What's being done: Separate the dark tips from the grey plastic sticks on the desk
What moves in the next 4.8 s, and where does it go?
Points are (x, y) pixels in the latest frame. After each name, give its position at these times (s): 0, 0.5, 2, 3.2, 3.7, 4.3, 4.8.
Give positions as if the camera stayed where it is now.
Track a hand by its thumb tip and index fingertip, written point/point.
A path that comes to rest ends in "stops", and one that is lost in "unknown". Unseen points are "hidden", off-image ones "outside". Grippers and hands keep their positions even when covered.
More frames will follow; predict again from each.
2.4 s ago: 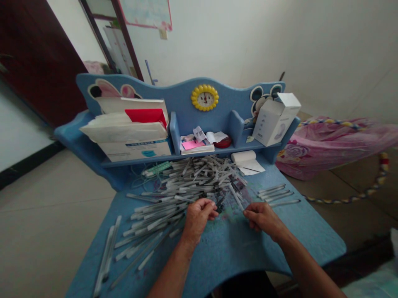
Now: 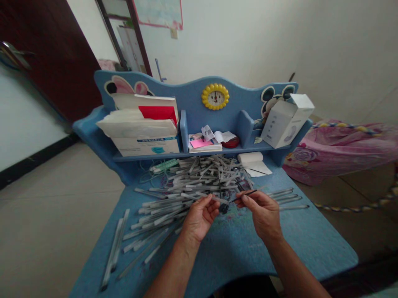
translucent grey pen barrel: (217, 199) (217, 198) (213, 195) (220, 199) (222, 202) stops
small dark pen tip: hidden hidden (228, 208) (238, 206) (237, 208) stops
left hand: (212, 196)/(212, 197) (212, 198)/(212, 197) (208, 198)/(209, 195) (215, 199)/(215, 197) (220, 200)/(218, 200) stops
right hand: (243, 197)/(241, 197) (241, 199)/(240, 195) (230, 208)/(230, 210) (241, 211)/(237, 210) (241, 212)/(235, 211) (242, 213)/(238, 218) (241, 213)/(241, 217)

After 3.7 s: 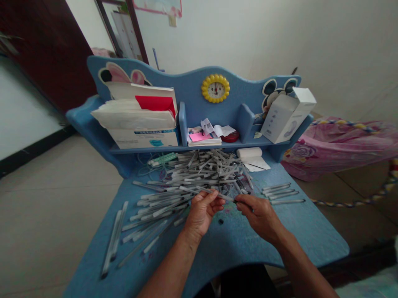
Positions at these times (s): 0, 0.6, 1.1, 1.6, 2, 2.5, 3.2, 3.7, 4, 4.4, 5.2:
small dark pen tip: (235, 201) (235, 203) (236, 203) (237, 205) (237, 205) (237, 206) (236, 207) (238, 207) (239, 208) (239, 206) hidden
left hand: (218, 193)/(216, 194) (221, 195)/(218, 195) (221, 194)/(218, 196) (222, 195)/(220, 197) (222, 195)/(220, 196) (222, 196)/(220, 196) (223, 196)/(221, 196) (225, 198)/(222, 196) (226, 200)/(225, 198) (223, 197)/(221, 196) (233, 204)/(231, 207)
right hand: (238, 205)/(233, 204) (239, 206)/(236, 211) (239, 206)/(238, 210) (238, 205)/(239, 218) (238, 207)/(239, 215) (238, 209)/(238, 209) (238, 207)/(239, 217) (239, 207)/(241, 214) (241, 206)/(239, 216) (242, 204)/(238, 210) (236, 211)/(231, 207)

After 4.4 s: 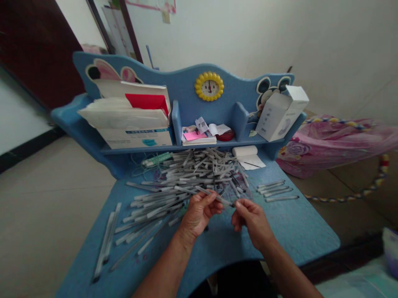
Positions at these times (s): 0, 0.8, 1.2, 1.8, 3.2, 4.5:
translucent grey pen barrel: (219, 199) (219, 198) (221, 201) (255, 207) (246, 214) (228, 233)
left hand: (217, 196)/(216, 196) (228, 203)/(226, 206) (228, 203)/(225, 208) (224, 201)/(226, 202) (233, 202)/(236, 203) (217, 224)/(217, 225)
right hand: (236, 203)/(233, 208) (230, 210)/(226, 206) (234, 214)/(228, 213) (259, 219)/(256, 213) (256, 227)/(249, 224) (237, 244)/(236, 251)

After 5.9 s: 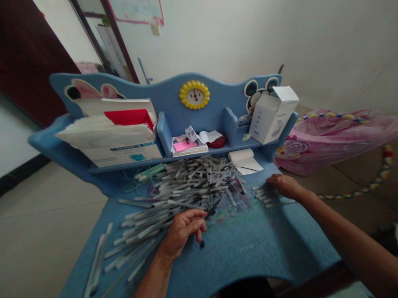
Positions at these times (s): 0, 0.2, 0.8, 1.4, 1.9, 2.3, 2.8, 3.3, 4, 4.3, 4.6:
translucent grey pen barrel: (231, 197) (231, 197) (231, 197) (201, 224) (202, 229) (208, 230) (215, 223) (217, 224) (209, 223) (207, 221) (203, 218)
thin black ink refill: (249, 169) (249, 169) (249, 169) (249, 169) (244, 180) (237, 193) (239, 205) (237, 206) hidden hidden hidden
left hand: (203, 220)/(206, 217) (204, 220)/(207, 217) (205, 220)/(207, 215) (199, 213)/(201, 218) (201, 216)/(203, 223) (208, 226)/(208, 229) (215, 236)/(215, 236) (214, 237)/(216, 239) (212, 233)/(211, 230) (207, 227)/(206, 225) (202, 222)/(201, 220)
right hand: (278, 184)/(269, 185) (267, 181)/(262, 181) (235, 189)/(238, 195) (234, 176)/(238, 179) unknown

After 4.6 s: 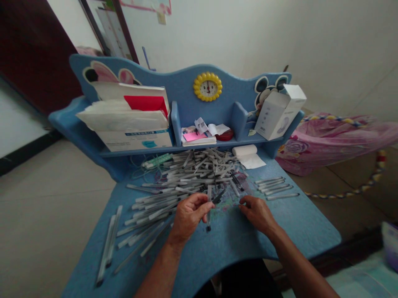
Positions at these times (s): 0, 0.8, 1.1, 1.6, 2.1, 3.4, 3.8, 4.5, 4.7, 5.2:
translucent grey pen barrel: (209, 204) (210, 206) (215, 213) (224, 216) (226, 218) (227, 231) (227, 229) (229, 231) (229, 229) (227, 223)
small dark pen tip: hidden (243, 190) (238, 203) (237, 207) (238, 210) (238, 225) (238, 223) (238, 228) (241, 227) hidden
left hand: (212, 204)/(210, 204) (213, 206)/(211, 205) (221, 215)/(219, 214) (224, 223)/(226, 225) (225, 226)/(227, 228) (223, 243)/(225, 241) (224, 242)/(225, 241) (225, 245)/(228, 242) (225, 244)/(228, 242) (225, 231)/(226, 235)
right hand: (241, 206)/(240, 207) (244, 190)/(243, 191) (239, 206)/(240, 205) (239, 211)/(240, 206) (238, 213)/(238, 211) (238, 227)/(239, 230) (237, 225)/(242, 232) (239, 228)/(241, 233) (239, 228)/(241, 233) (237, 218)/(244, 228)

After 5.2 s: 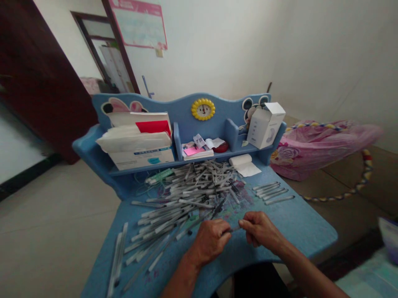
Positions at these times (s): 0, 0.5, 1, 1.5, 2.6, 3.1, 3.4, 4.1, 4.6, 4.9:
translucent grey pen barrel: (231, 230) (239, 224) (241, 222) (228, 221) (247, 218) (248, 222) (247, 222) (247, 222) (239, 215) (237, 218)
left hand: (229, 235)/(231, 239) (230, 232)/(232, 232) (229, 229)/(230, 230) (230, 226)/(230, 231) (213, 208)/(214, 209) (219, 238)/(221, 237) (218, 204)/(218, 200) (210, 197)/(211, 198) (220, 211)/(219, 209) (223, 214)/(222, 213)
right hand: (239, 221)/(246, 231) (249, 216)/(256, 228) (256, 210)/(259, 221) (240, 219)/(237, 220) (254, 226)/(251, 229) (255, 229)/(251, 232) (254, 229)/(251, 232) (254, 228)/(251, 232) (248, 220)/(244, 225) (246, 224)/(242, 227)

